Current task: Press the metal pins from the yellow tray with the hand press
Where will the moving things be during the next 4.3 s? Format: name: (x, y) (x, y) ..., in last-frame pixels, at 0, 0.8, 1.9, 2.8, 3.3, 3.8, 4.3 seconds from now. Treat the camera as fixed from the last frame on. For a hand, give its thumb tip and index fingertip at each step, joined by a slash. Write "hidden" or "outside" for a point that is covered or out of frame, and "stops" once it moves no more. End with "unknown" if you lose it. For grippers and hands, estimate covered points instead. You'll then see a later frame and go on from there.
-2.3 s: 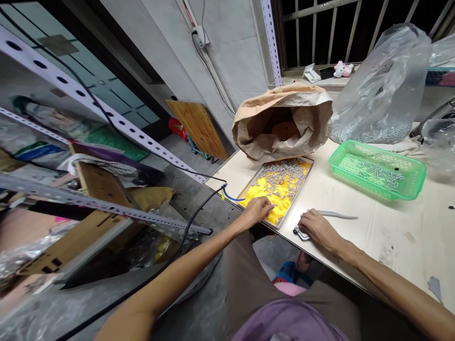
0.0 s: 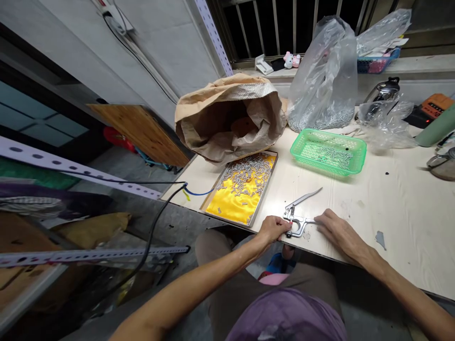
silver hand press pliers: (300, 216) (298, 220) (301, 220) (304, 211) (286, 219) (274, 216) (274, 216)
left hand: (291, 225)/(290, 230) (291, 233)/(291, 238) (299, 227)/(295, 221) (302, 221)/(305, 211) (316, 243)/(318, 231) (257, 211)/(260, 209) (249, 198)/(247, 200)
right hand: (321, 224)/(314, 224) (326, 227)/(318, 230) (316, 223)/(309, 211) (308, 219)/(309, 208) (284, 213)/(281, 217) (292, 172)/(288, 172) (268, 188)/(268, 191)

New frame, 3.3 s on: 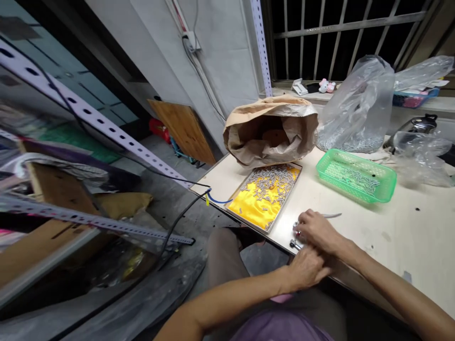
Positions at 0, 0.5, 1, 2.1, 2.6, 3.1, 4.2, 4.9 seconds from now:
silver hand press pliers: (307, 234) (301, 228) (301, 228) (301, 228) (304, 231) hidden (307, 234) (321, 239)
small metal pin: hidden hidden hidden (258, 199) (288, 231) (296, 236) (295, 239) hidden
left hand: (333, 267)/(335, 254) (277, 219)/(280, 218) (271, 205)/(268, 207) (263, 197)/(261, 199) (288, 228)/(287, 230) (296, 235)/(292, 240) (297, 245)/(291, 245) (315, 249)/(322, 230)
right hand: (302, 227)/(299, 230) (320, 188)/(315, 188) (296, 200)/(293, 202) (259, 195)/(259, 198) (310, 228)/(303, 230) unknown

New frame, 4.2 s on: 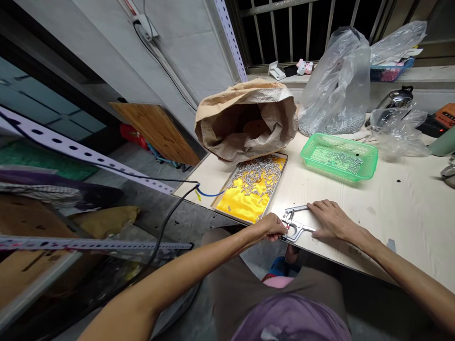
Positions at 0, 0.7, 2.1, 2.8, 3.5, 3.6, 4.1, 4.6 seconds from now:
silver hand press pliers: (298, 222) (312, 224) (299, 222) (295, 226) (299, 221) stops
small metal pin: (287, 228) hidden hidden (326, 179) hidden hidden hidden hidden
small metal pin: hidden hidden hidden (278, 215) (288, 228) stops
left hand: (290, 233)/(283, 235) (307, 234)/(313, 215) (260, 210)/(262, 211) (277, 213)/(278, 214) (290, 227)/(287, 232) (291, 228)/(287, 232) (292, 232)/(285, 235) (287, 233)/(284, 235)
right hand: (313, 232)/(305, 207) (315, 232)/(308, 208) (282, 226)/(281, 230) (327, 182)/(325, 183) (313, 230)/(313, 233) stops

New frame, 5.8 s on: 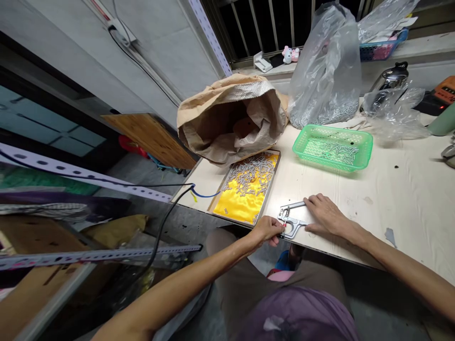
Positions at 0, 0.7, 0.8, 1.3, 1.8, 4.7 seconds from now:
silver hand press pliers: (294, 219) (306, 218) (307, 219) (309, 212) (291, 209) (289, 209)
left hand: (289, 229)/(282, 232) (302, 231)/(308, 209) (304, 230)/(310, 207) (308, 216)/(305, 213) (318, 236)/(318, 224) (259, 193)/(262, 194)
right hand: (306, 228)/(302, 203) (310, 229)/(307, 212) (311, 232)/(310, 212) (312, 214)/(314, 217) (315, 195)/(314, 197) (297, 220)/(297, 222)

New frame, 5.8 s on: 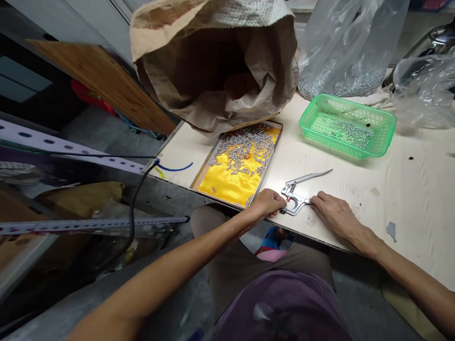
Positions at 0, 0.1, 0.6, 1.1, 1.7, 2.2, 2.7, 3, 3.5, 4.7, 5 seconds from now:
silver hand press pliers: (299, 194) (298, 194) (297, 201) (297, 202) (313, 203) (313, 204) (291, 197) (288, 199) (288, 195) (280, 201) (280, 201)
small metal pin: (287, 203) (286, 203) (285, 210) (285, 212) hidden hidden hidden hidden hidden hidden hidden
left hand: (285, 205)/(284, 206) (285, 207)/(285, 208) (285, 213)/(282, 216) (287, 214)/(282, 218) (309, 211)/(315, 192) (315, 210)/(307, 205) (317, 222)/(321, 210) (322, 229)/(323, 213) (318, 228)/(325, 215) (242, 174)/(239, 179) (241, 172)/(236, 180)
right hand: (314, 204)/(313, 208) (315, 205)/(313, 208) (315, 212)/(310, 176) (316, 210)/(310, 182) (315, 213)/(313, 196) (314, 206)/(317, 210) (324, 192)/(323, 189) (304, 184)/(296, 185) (272, 195)/(266, 200) (227, 175)/(239, 178) (226, 171)/(236, 175)

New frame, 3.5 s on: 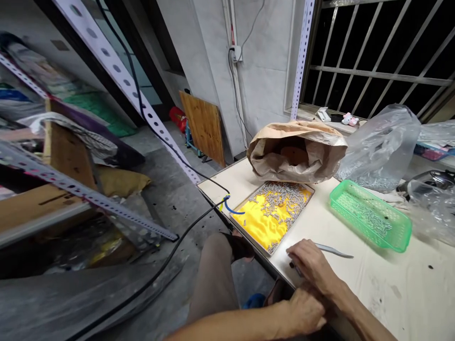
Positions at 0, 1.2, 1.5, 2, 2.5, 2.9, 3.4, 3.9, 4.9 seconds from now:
silver hand press pliers: (313, 258) (310, 261) (310, 261) (310, 261) (314, 262) (321, 272) (323, 272) (321, 273) (320, 274)
small metal pin: hidden (278, 219) (273, 217) (268, 219) (297, 250) (302, 269) (302, 273) (301, 280) (305, 275)
left hand: (332, 314)/(341, 299) (282, 223)/(277, 226) (282, 221)/(274, 225) (271, 219)/(267, 221) (298, 253)/(297, 249) (300, 269)/(301, 272) (302, 274)/(301, 277) (301, 282)/(298, 286) (309, 275)/(306, 277)
right hand: (298, 252)/(289, 254) (275, 220)/(278, 225) (273, 216)/(275, 221) (282, 222)/(279, 222) (324, 284)/(321, 288) (335, 289)/(331, 296) (338, 292)/(330, 294) (332, 291)/(327, 287) (332, 289)/(329, 270)

